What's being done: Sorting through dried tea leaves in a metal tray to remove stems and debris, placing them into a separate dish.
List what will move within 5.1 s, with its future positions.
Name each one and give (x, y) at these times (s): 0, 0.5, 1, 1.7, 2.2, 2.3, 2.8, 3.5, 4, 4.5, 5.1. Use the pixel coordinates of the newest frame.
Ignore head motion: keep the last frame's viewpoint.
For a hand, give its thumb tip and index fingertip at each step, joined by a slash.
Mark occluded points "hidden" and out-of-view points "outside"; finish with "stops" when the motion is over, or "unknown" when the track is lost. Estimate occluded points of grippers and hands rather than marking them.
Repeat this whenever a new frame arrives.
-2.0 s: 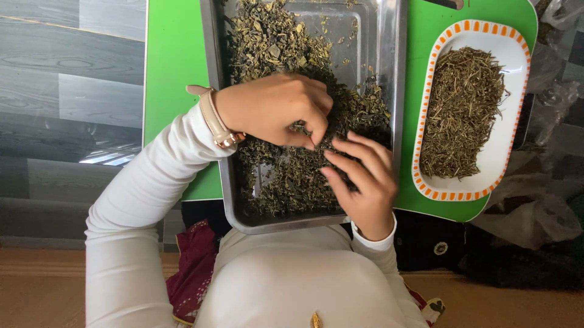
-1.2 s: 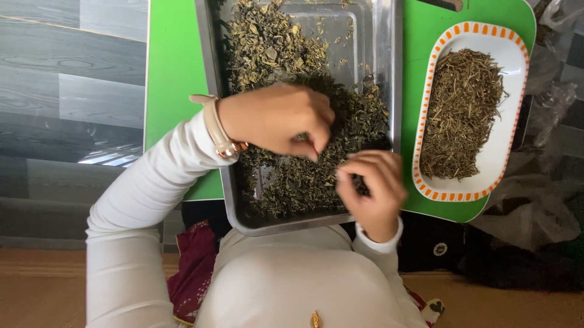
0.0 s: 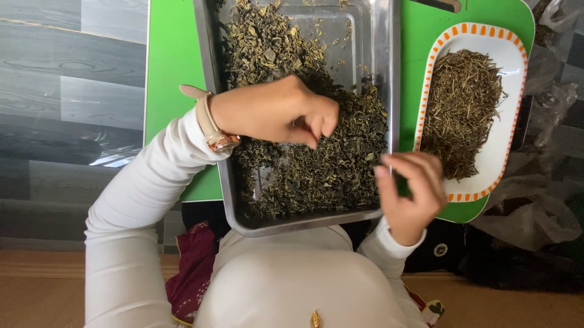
left hand: (319, 146)/(326, 139) (324, 174)/(331, 158) (300, 157)/(301, 151) (310, 166)/(311, 163) (313, 184)/(314, 176) (314, 185)/(312, 177) (313, 182)/(313, 178) (320, 180)/(323, 167) (304, 153)/(338, 125) (288, 89)/(301, 106) (300, 144)/(311, 138)
right hand: (379, 163)/(384, 158) (326, 170)/(328, 166) (336, 166)/(337, 162) (333, 169)/(332, 165) (318, 175)/(316, 178) (319, 177)/(317, 179) (317, 180)/(318, 180) (329, 178)/(329, 183) (422, 148)/(425, 150) (352, 164)/(355, 163) (343, 164)/(344, 161)

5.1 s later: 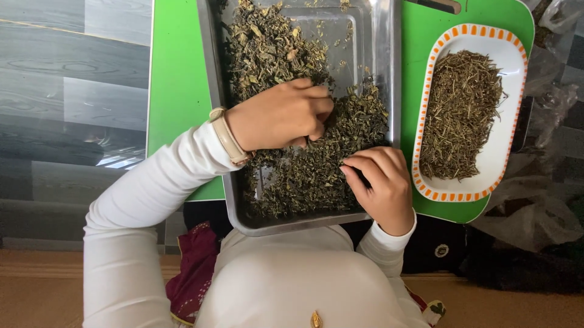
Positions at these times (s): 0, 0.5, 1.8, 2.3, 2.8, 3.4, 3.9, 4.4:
small dried tea stem: hidden hidden (325, 143) (326, 186) (327, 199) (434, 154) hidden hidden
left hand: (301, 144)/(313, 138) (303, 118)/(308, 116) (326, 145)/(323, 137) (331, 194)/(325, 184) (329, 203)/(325, 197) (314, 167)/(328, 154) (309, 149)/(319, 153) (290, 102)/(303, 104)
right hand: (344, 164)/(345, 161) (344, 163)/(344, 161) (345, 164)/(345, 162) (327, 180)/(328, 183) (328, 188)/(330, 193) (443, 151)/(444, 160) (395, 150)/(400, 151) (359, 158)/(363, 157)

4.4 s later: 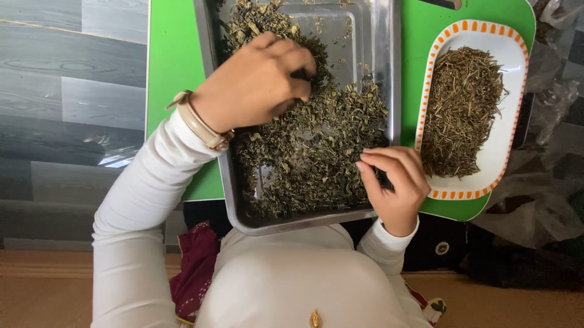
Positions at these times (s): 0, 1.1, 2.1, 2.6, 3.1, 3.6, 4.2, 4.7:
small dried tea stem: hidden (333, 179) (411, 159) (468, 139) hidden hidden hidden hidden
left hand: (289, 100)/(302, 103) (334, 182)/(334, 179) (300, 125)/(294, 129) (294, 121)/(299, 121) (297, 124)/(295, 121) (322, 163)/(316, 160) (294, 148)/(294, 138) (299, 120)/(294, 118)
right hand: (359, 157)/(363, 156) (334, 176)/(335, 176) (421, 160)/(419, 161) (473, 143)/(472, 141) (453, 144)/(453, 144) (330, 172)/(340, 169) (434, 145)/(433, 153) (444, 143)/(448, 146)

